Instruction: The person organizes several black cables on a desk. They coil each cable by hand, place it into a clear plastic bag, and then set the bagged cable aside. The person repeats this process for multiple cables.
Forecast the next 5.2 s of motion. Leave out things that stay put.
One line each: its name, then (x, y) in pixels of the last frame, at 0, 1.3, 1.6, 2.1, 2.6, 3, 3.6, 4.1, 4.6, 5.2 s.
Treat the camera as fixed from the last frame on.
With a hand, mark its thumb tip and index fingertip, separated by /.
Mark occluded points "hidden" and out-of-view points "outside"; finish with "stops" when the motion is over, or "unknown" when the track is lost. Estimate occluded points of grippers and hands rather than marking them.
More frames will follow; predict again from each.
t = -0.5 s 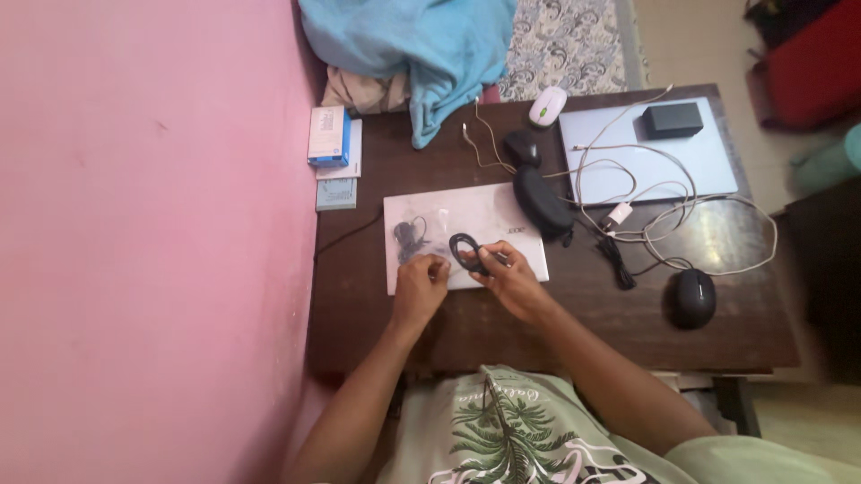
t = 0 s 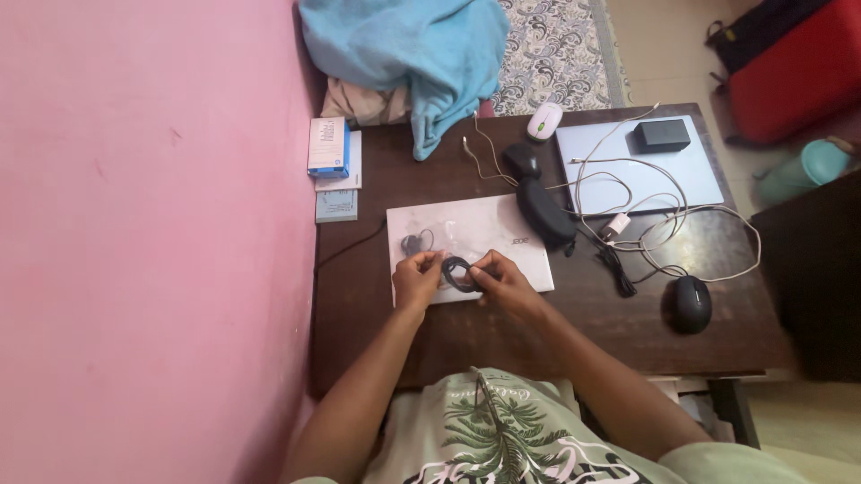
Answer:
coiled black cable: (459, 273) (461, 249) (473, 255) (494, 261) (495, 271) (491, 265) (486, 262) (488, 258) (486, 261) (485, 254)
clear plastic bag: (428, 242) (460, 244) (469, 250) (500, 264) (501, 274) (498, 270) (494, 272) (493, 269) (504, 283) (484, 276)
left hand: (444, 254)/(445, 256) (487, 272)/(486, 267) (503, 287)/(504, 282) (491, 285)/(493, 290) (507, 306)/(503, 309) (499, 290)/(507, 305) (494, 303)/(503, 304) (499, 302)/(504, 315) (481, 288)/(483, 298) (468, 276)/(471, 283)
right hand: (474, 271)/(475, 271) (483, 245)/(474, 244) (498, 255)/(491, 253) (514, 271)/(513, 266) (515, 276)/(519, 275) (506, 280)/(514, 277) (497, 280)/(505, 266) (508, 272)/(511, 271) (576, 288)/(573, 278) (490, 288)/(511, 268)

